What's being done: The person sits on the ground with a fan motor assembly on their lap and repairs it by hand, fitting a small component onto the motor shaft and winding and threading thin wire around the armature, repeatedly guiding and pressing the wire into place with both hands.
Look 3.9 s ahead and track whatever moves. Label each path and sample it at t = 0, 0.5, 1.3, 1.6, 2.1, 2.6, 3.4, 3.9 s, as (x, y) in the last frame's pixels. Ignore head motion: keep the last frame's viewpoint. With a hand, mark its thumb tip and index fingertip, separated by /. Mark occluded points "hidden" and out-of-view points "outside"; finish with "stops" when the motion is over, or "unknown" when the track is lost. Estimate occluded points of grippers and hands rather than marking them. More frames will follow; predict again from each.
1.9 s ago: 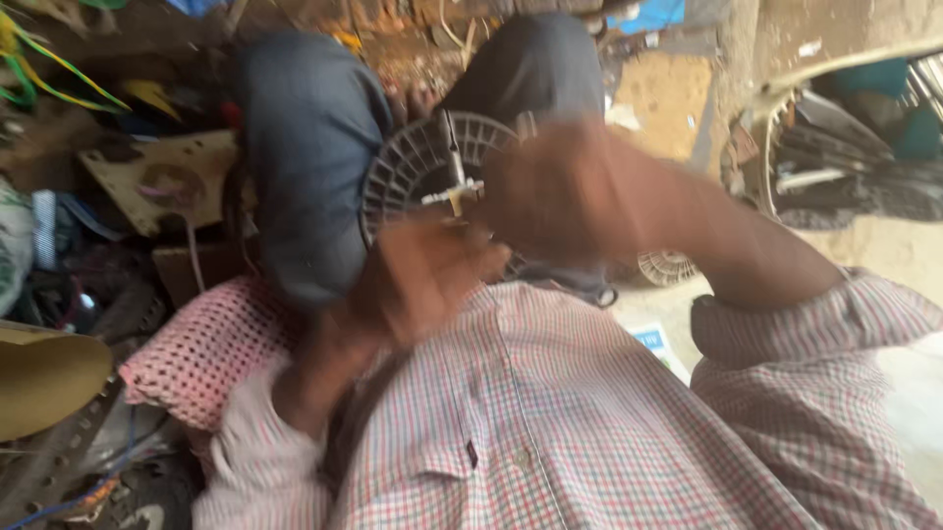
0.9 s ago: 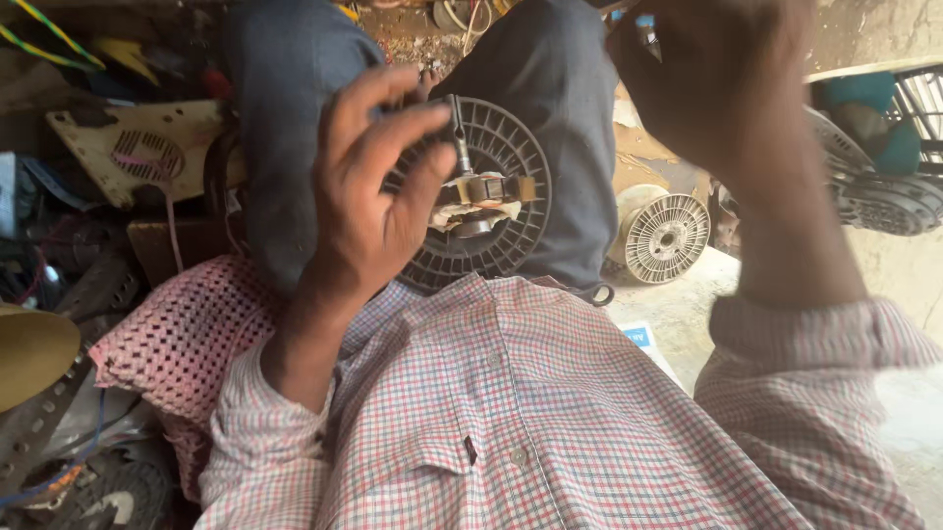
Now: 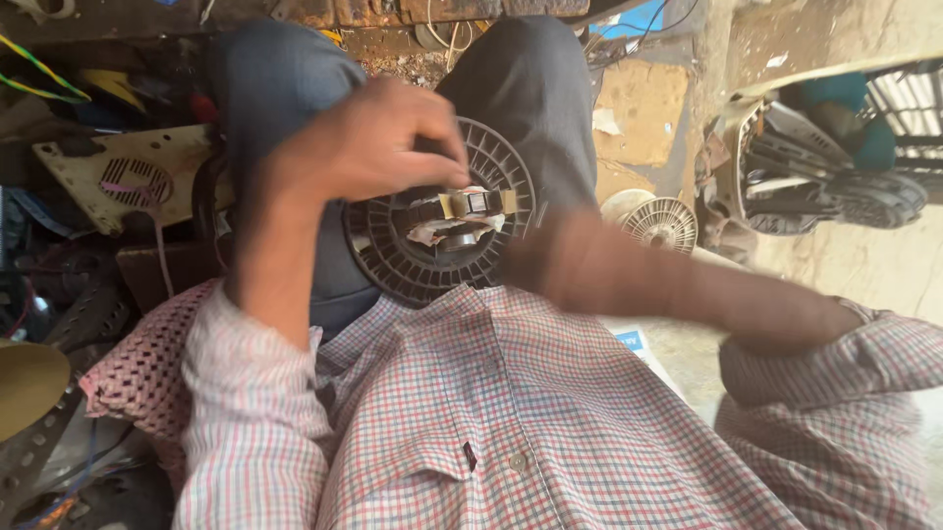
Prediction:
metal motor armature with shaft on a round black slotted base: (463, 215) (468, 209) (455, 211) (443, 207) (454, 213) (452, 207) (451, 215) (451, 215)
left hand: (485, 158)/(478, 141) (466, 193)/(446, 182) (497, 160)/(482, 140) (452, 236)/(438, 211) (465, 166)/(458, 152) (481, 153)/(468, 137) (469, 249)/(466, 245) (491, 175)/(473, 152)
right hand: (520, 259)/(516, 260) (511, 114)/(508, 104) (529, 154)/(523, 140) (494, 219)/(481, 215) (511, 268)/(500, 266) (526, 190)/(516, 175) (521, 190)/(510, 180) (502, 225)/(500, 221)

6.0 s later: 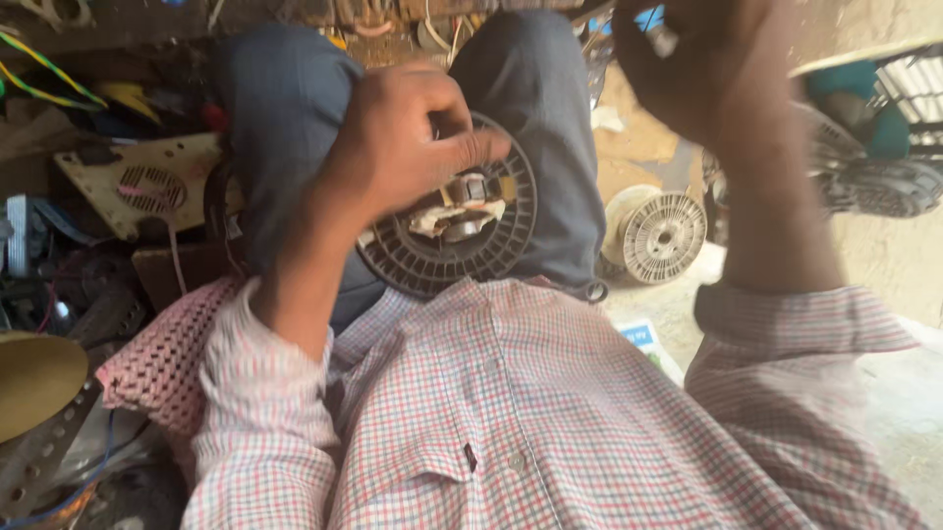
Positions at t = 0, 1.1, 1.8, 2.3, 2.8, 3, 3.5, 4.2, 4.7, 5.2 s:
metal motor armature with shaft on a round black slotted base: (463, 203) (467, 197) (463, 202) (458, 203) (471, 202) (487, 193) (470, 199) stops
left hand: (495, 139)/(461, 124) (489, 232)/(494, 210) (473, 177)/(466, 158) (515, 140)/(500, 115) (466, 155)/(443, 146) (559, 213)/(539, 160) (491, 137)/(472, 124) (502, 130)/(486, 116) (456, 186)/(439, 184) (460, 245)/(460, 240)

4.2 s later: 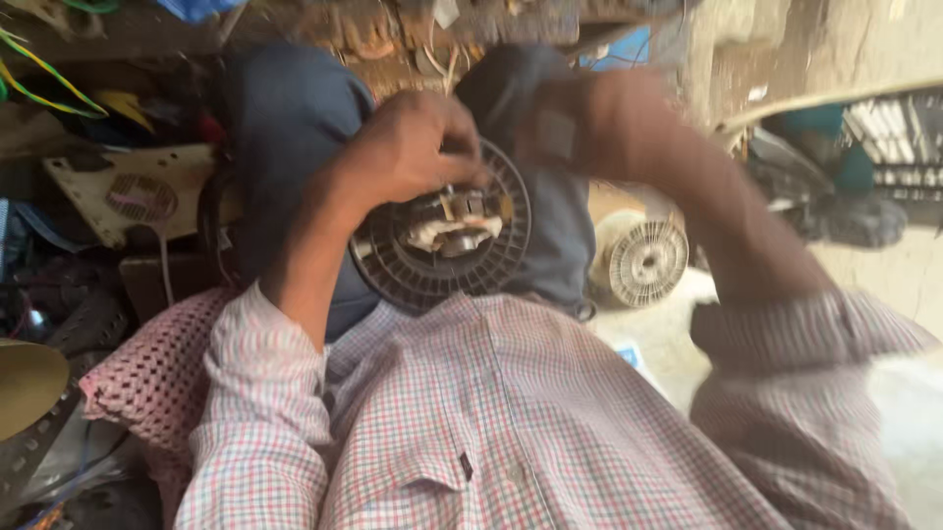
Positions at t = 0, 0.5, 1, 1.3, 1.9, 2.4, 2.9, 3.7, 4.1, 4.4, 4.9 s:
metal motor armature with shaft on a round black slotted base: (458, 221) (467, 223) (463, 219) (464, 216) (474, 218) (478, 215) (461, 222) (474, 229) (471, 228) (454, 218) (454, 250)
thin copper winding wire: hidden (443, 124) hidden hidden hidden (423, 129) hidden hidden hidden hidden hidden
left hand: (495, 158)/(481, 143) (450, 208)/(434, 206) (452, 265)/(451, 260) (495, 163)/(480, 145) (481, 165)/(461, 153) (450, 189)/(437, 188) (467, 268)/(474, 255) (467, 253)/(450, 232) (466, 254)/(448, 239) (510, 97)/(488, 81) (528, 158)/(487, 165)
right hand: (540, 163)/(532, 156) (499, 130)/(499, 119) (484, 193)/(472, 191) (531, 172)/(523, 160) (541, 142)/(530, 131) (509, 113)/(506, 100) (493, 224)/(476, 214) (507, 239)/(497, 213) (499, 231)/(490, 205) (495, 220)/(487, 194) (489, 249)/(483, 225)

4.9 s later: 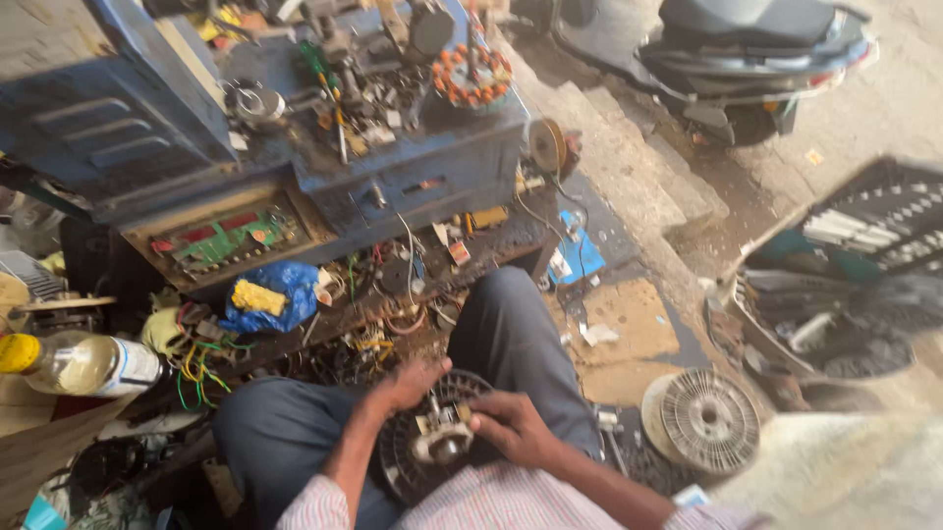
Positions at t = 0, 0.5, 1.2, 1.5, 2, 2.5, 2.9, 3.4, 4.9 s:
metal motor armature with shaft on a round black slotted base: (442, 431) (437, 425) (435, 439) (445, 439) (431, 426) (436, 438) (420, 431) (415, 426) (430, 426)
left hand: (465, 350)/(454, 367) (460, 348)/(446, 372) (441, 353)/(436, 359) (428, 359)/(442, 337) (422, 454)/(418, 441) (445, 402)/(430, 397) (441, 457)/(434, 446) (428, 380)/(421, 374) (440, 452)/(428, 451)
right hand: (464, 421)/(461, 407) (456, 413)/(452, 404) (464, 428)/(461, 415) (481, 430)/(478, 416) (433, 397)/(424, 399) (454, 379)/(459, 368) (439, 426)/(423, 425) (481, 443)/(476, 443) (432, 384)/(431, 376)

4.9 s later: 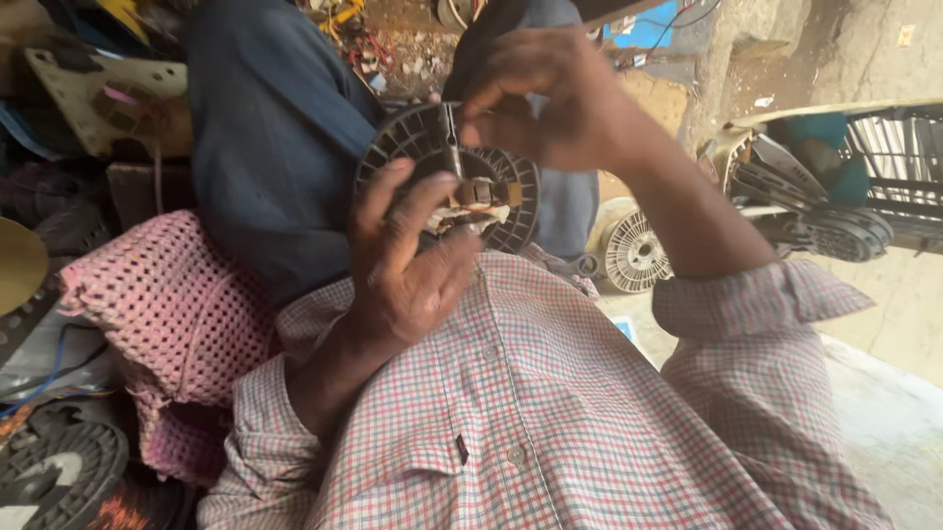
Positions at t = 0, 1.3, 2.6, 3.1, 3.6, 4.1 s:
left hand: (470, 241)/(459, 236) (488, 159)/(482, 146) (490, 162)/(482, 143) (474, 142)/(455, 133) (460, 159)/(451, 142) (453, 171)/(433, 168)
right hand: (487, 141)/(493, 131) (505, 275)/(509, 272) (491, 283)/(499, 281) (645, 83)/(641, 89) (502, 300)/(501, 286) (523, 93)/(525, 99)

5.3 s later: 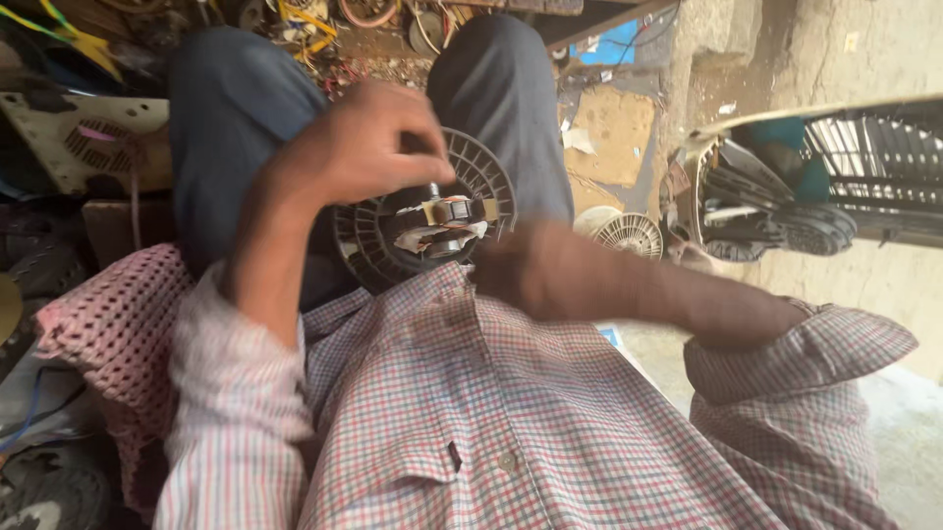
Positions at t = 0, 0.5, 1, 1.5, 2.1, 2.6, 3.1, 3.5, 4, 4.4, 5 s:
thin copper winding wire: hidden (466, 135) (487, 115) (474, 120) (410, 151) (415, 148) (420, 144) (425, 141) (471, 185) (446, 134) hidden
left hand: (462, 170)/(451, 155) (443, 215)/(426, 176) (472, 237)/(461, 218) (452, 163)/(424, 158) (428, 243)/(421, 241) (439, 228)/(444, 216) (480, 162)/(466, 144) (413, 207)/(400, 209) (481, 246)/(476, 231) (432, 210)/(413, 204) (432, 263)/(437, 250)
right hand: (487, 264)/(483, 249) (510, 92)/(515, 88) (519, 90)/(521, 73) unknown

